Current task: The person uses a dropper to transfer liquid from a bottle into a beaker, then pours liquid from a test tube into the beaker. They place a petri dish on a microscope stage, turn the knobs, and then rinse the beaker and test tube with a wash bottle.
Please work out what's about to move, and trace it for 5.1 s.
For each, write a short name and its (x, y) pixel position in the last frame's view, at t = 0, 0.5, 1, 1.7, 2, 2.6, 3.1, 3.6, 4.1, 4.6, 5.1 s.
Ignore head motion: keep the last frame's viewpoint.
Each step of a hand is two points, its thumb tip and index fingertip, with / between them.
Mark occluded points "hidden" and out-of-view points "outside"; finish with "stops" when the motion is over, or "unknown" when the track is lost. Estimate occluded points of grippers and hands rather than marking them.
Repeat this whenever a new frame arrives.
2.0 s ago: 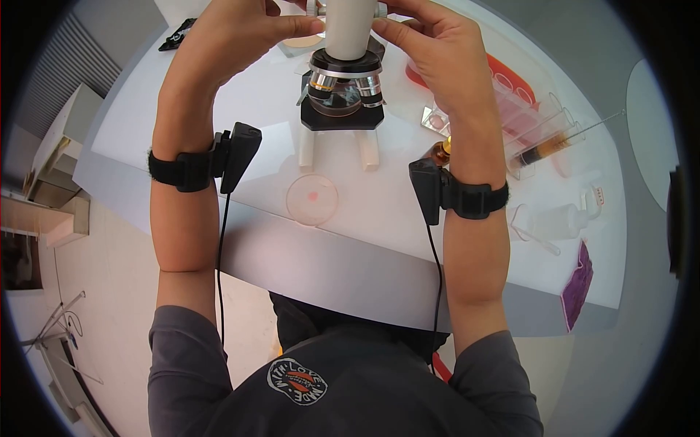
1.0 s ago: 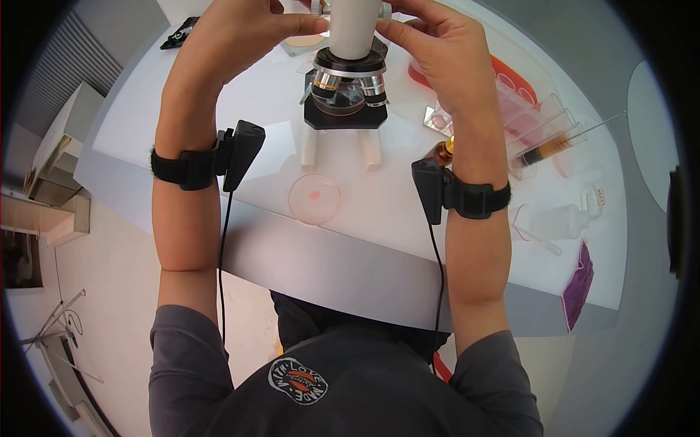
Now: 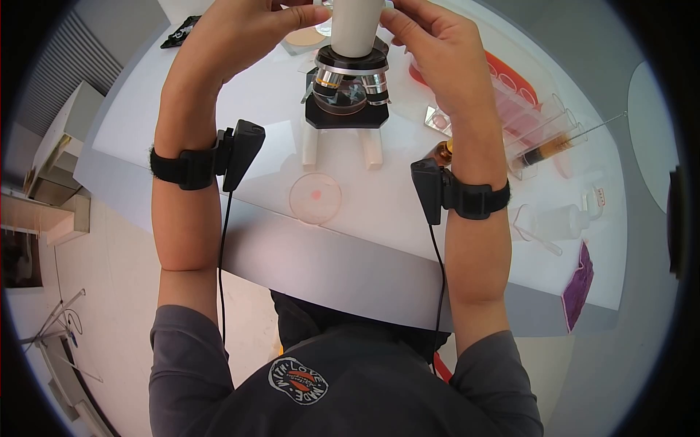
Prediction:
right hand: (383, 11)/(375, 6) (383, 6)/(367, 11) (385, 1)/(366, 16) (383, 12)/(375, 7) (381, 14)/(376, 4) (382, 20)/(381, 1) (379, 24)/(381, 3) (380, 26)/(380, 2) (380, 22)/(380, 1) (382, 18)/(379, 4) (383, 12)/(378, 7)

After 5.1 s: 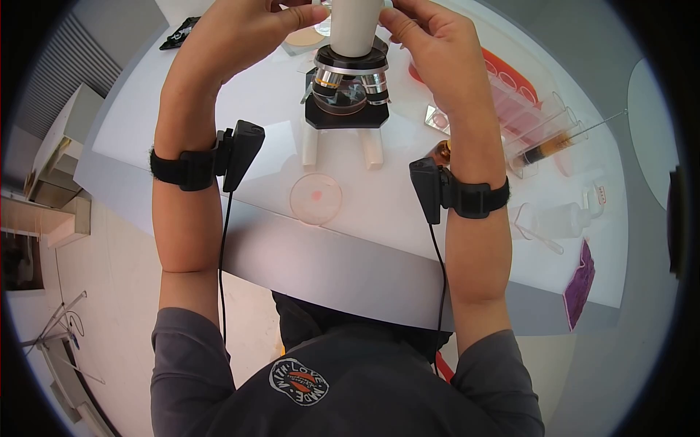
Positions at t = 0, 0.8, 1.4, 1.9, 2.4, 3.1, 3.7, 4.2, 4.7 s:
left hand: (318, 10)/(313, 1) (317, 3)/(309, 9) outside/(319, 7) (317, 9)/(309, 9) (322, 21)/(303, 3) (327, 24)/outside (324, 29)/(314, 1) (323, 27)/(311, 0) (323, 20)/(317, 1)
right hand: (382, 11)/(377, 6) (386, 3)/(370, 10) outside/(370, 14) (386, 4)/(376, 5) (382, 18)/(382, 2) (384, 22)/outside (377, 30)/(379, 2) (381, 26)/outside (388, 17)/outside

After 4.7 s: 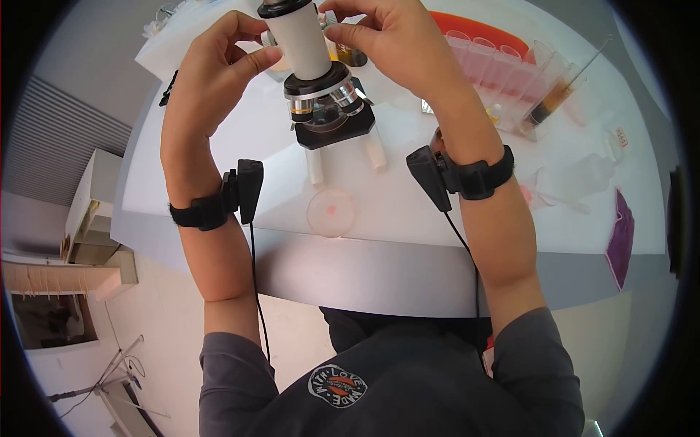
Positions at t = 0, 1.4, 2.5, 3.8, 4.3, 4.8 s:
left hand: (279, 51)/(268, 34) (269, 32)/(276, 45) (322, 106)/(310, 86) (319, 113)/(291, 90) (306, 113)/(294, 84) (254, 37)/(257, 45)
right hand: (332, 28)/(323, 8) (333, 11)/(327, 21) (329, 12)/(326, 22) (328, 12)/(323, 21) (327, 16)/(325, 26) (325, 15)/(320, 27)

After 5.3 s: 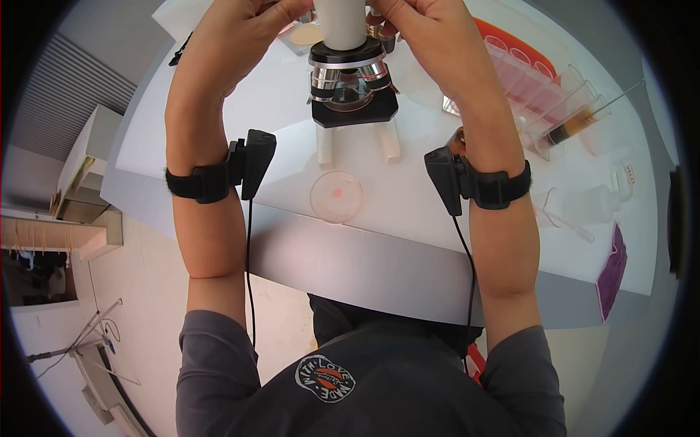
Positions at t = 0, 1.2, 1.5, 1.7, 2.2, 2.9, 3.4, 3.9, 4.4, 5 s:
left hand: outside (304, 9)/(295, 8) (305, 4)/(302, 7) (303, 3)/(300, 6) (312, 8)/(304, 4) (306, 14)/(297, 5) (306, 16)/(293, 5) (303, 21)/(292, 4) stops
right hand: outside/(365, 1) (375, 1)/outside outside outside outside (377, 5)/outside (379, 10)/outside (382, 12)/outside stops

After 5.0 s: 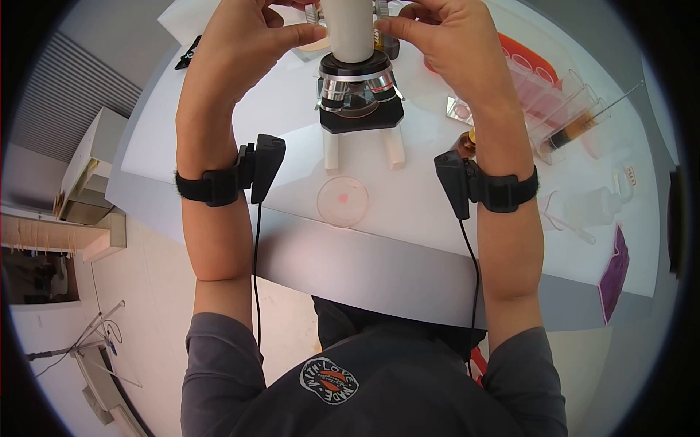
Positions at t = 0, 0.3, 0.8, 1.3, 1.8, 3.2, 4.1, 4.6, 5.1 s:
right hand: (390, 23)/outside (390, 23)/outside (388, 24)/outside (388, 24)/outside (388, 24)/outside (380, 10)/outside outside/(367, 6) outside/(370, 12) outside/(374, 18)

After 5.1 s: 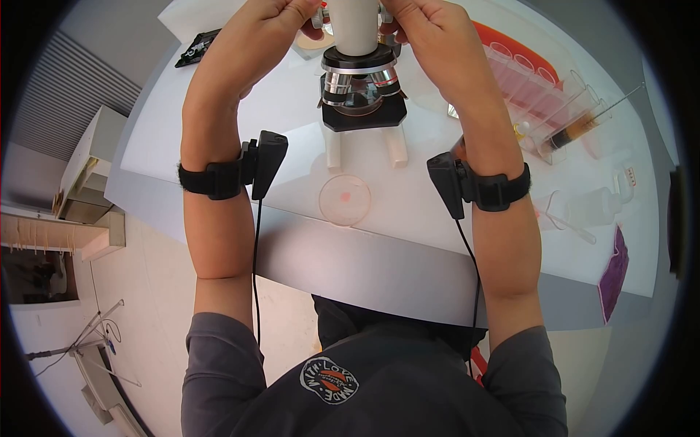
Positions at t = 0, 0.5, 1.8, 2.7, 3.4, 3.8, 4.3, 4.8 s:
left hand: outside/(325, 17) outside/(320, 17) (325, 23)/(309, 10) (327, 25)/(305, 7) (322, 27)/(305, 8) (315, 28)/(303, 12) (316, 17)/(309, 12) (323, 9)/(313, 11)
right hand: outside/(377, 16) outside/(373, 12) (384, 18)/outside (385, 22)/outside (385, 22)/outside (384, 21)/outside (382, 13)/outside (382, 4)/(374, 1)

